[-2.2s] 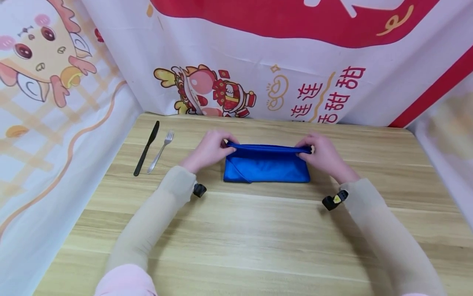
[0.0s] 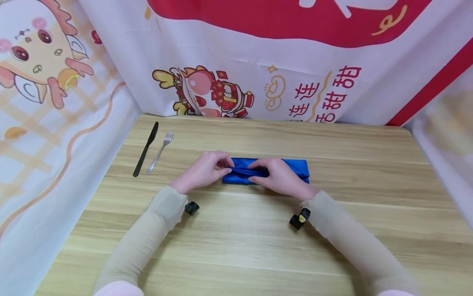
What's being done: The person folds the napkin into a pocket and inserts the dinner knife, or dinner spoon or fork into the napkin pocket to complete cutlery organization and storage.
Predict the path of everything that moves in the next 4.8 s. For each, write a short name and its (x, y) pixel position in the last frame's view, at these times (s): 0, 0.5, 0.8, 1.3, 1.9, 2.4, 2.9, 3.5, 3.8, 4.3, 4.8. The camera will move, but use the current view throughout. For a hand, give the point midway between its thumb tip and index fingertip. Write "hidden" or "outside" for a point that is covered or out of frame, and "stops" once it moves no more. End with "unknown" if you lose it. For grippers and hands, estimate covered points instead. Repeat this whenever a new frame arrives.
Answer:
left hand: (229, 169) (231, 165) (230, 164) (231, 172) (231, 175) (229, 176) (228, 178) (229, 177) (228, 178) (229, 176) (234, 171)
right hand: (245, 173) (241, 170) (244, 164) (248, 159) (248, 160) (246, 165) (241, 175) (239, 172) (238, 172) (240, 171) (256, 180)

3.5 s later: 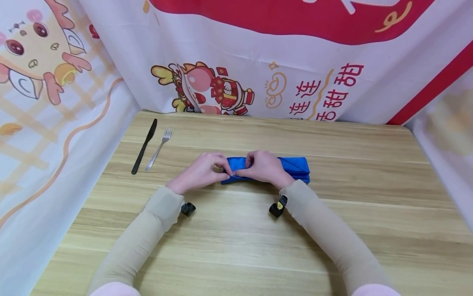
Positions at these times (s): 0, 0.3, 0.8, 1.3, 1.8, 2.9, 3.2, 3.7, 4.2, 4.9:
left hand: (228, 176) (227, 176) (228, 174) (233, 169) (235, 179) (248, 181) (248, 182) (248, 182) (253, 181) (252, 184)
right hand: (238, 170) (237, 170) (239, 169) (255, 178) (291, 176) (295, 184) (296, 186) (296, 187) (292, 185) (292, 190)

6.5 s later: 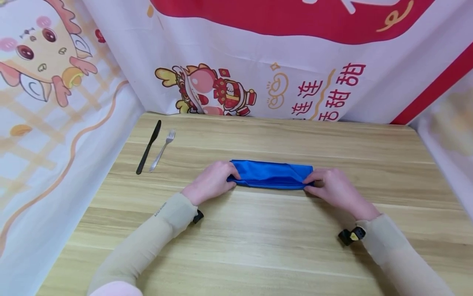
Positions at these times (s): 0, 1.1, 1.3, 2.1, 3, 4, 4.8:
left hand: (235, 181) (238, 171) (239, 168) (236, 161) (229, 153) (225, 176) (238, 169)
right hand: (300, 186) (305, 177) (307, 176) (301, 169) (299, 159) (297, 174) (293, 173)

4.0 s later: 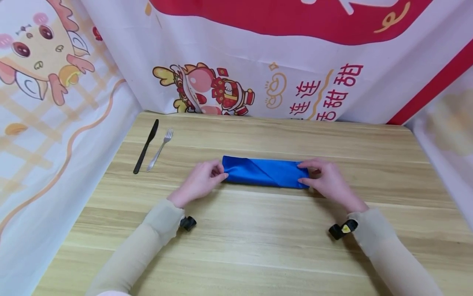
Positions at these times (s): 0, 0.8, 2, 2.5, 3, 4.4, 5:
left hand: (223, 176) (237, 169) (245, 189) (257, 212) (274, 226) (267, 215) (260, 198)

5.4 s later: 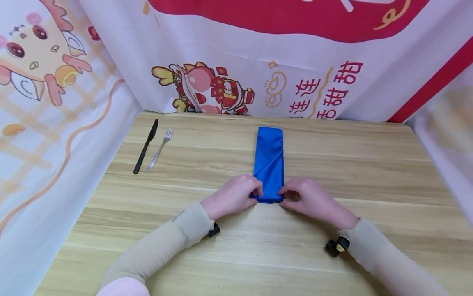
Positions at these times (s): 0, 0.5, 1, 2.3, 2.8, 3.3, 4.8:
silver fork: (161, 148) (161, 148) (161, 148) (164, 151) (172, 150) (182, 142) (264, 160)
left hand: (256, 198) (253, 192) (214, 158) (161, 152) (168, 155) (179, 146) (258, 166)
right hand: (275, 200) (270, 198) (250, 202) unknown

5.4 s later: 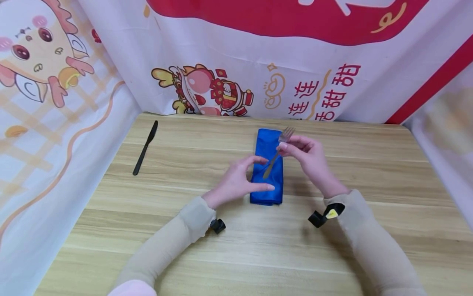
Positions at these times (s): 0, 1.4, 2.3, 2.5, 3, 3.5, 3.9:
silver fork: (277, 154) (264, 146) (261, 167) stops
left hand: (267, 173) (274, 208) (273, 208) (273, 208) (274, 208) (271, 200) (249, 179)
right hand: (278, 143) (263, 135) (258, 156) (259, 157) (261, 151) (264, 141) (264, 155)

